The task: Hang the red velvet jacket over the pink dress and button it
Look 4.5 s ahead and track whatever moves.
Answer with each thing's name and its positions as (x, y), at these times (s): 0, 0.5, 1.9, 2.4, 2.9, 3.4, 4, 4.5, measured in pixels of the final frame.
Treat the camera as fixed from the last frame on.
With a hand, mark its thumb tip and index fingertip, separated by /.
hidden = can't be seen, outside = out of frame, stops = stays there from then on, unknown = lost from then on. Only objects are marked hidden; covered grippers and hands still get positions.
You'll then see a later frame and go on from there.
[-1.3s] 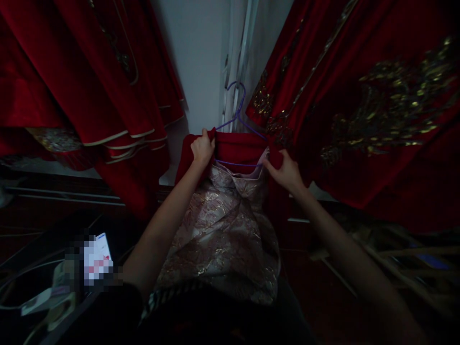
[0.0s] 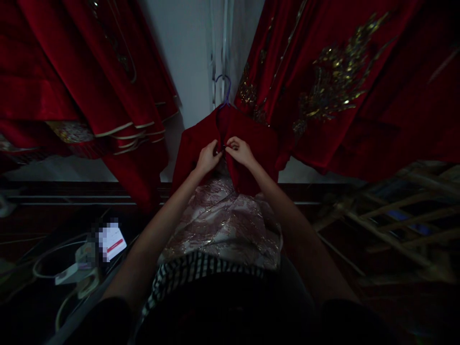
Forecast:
left hand: (223, 154)/(223, 148) (222, 153)/(219, 150) (224, 154)/(225, 154) (223, 159)/(226, 154) (211, 163)/(208, 158) (210, 167)/(204, 161) (210, 168)/(207, 159) (205, 162)/(204, 158)
right hand: (226, 150)/(227, 147) (226, 151)/(228, 145) (226, 152)/(229, 146) (229, 167)/(234, 154) (234, 168)/(238, 158) (215, 171)/(221, 166) (215, 163)/(217, 161) (209, 159)/(211, 157)

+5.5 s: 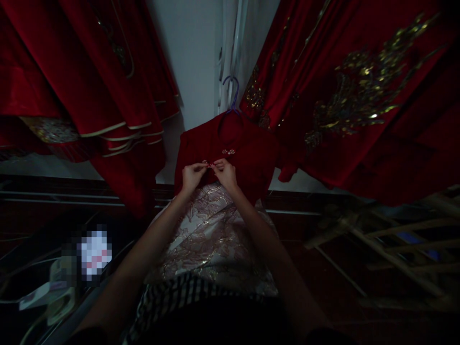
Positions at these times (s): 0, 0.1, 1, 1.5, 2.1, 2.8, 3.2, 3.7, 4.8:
left hand: (208, 167)/(208, 165) (207, 167)/(207, 165) (193, 185)/(191, 183) (207, 176)/(205, 173) (191, 175)/(189, 169) (210, 198)/(209, 192) (210, 197)/(208, 192) (212, 195)/(211, 190) (213, 191)/(212, 188)
right hand: (212, 165)/(214, 165) (212, 164)/(214, 164) (229, 191)/(230, 187) (238, 193)/(240, 185) (239, 186)/(242, 179) (218, 196)/(218, 190) (215, 195)/(215, 190) (217, 192)/(216, 188) (217, 187)/(216, 184)

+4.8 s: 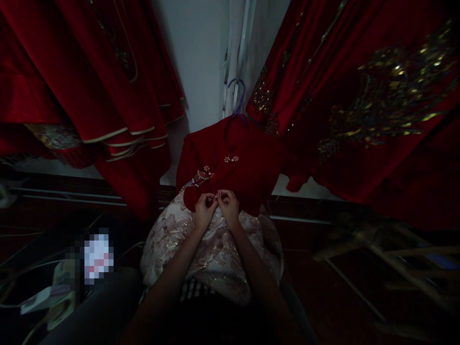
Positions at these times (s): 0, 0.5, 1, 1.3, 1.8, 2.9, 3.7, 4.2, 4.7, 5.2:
red velvet jacket: (231, 166) (231, 166) (230, 165) (231, 164) (231, 165) (231, 164) (232, 167) (233, 163) (229, 145) (231, 145)
left hand: (216, 199)/(215, 196) (215, 201)/(213, 197) (216, 200)/(216, 196) (217, 200)/(216, 196) (216, 200)/(216, 200) (214, 171)/(213, 169) (236, 160)/(232, 157) (230, 158)/(231, 158) (203, 154)/(204, 155) (198, 144)/(197, 143)
right hand: (219, 195)/(219, 192) (227, 199)/(224, 199) (228, 198)/(225, 195) (227, 197)/(224, 194) (225, 197)/(221, 195) (229, 197)/(224, 196) (232, 198)/(229, 197) (241, 166)/(239, 163) (253, 146)/(260, 142) (271, 149)/(271, 152)

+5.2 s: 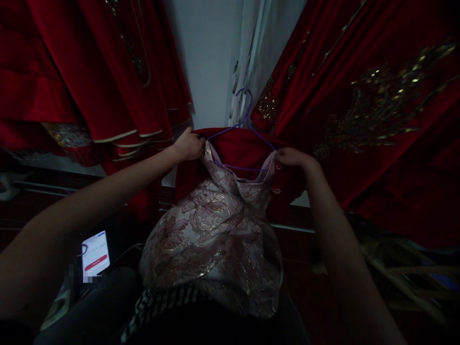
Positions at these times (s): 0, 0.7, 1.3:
red velvet jacket: (236, 151) (187, 182) hidden
left hand: (203, 149)/(202, 148) (203, 144)/(200, 150) (219, 172)/(216, 171)
right hand: (274, 158)/(274, 160) (284, 149)/(281, 148) (278, 166)/(276, 168)

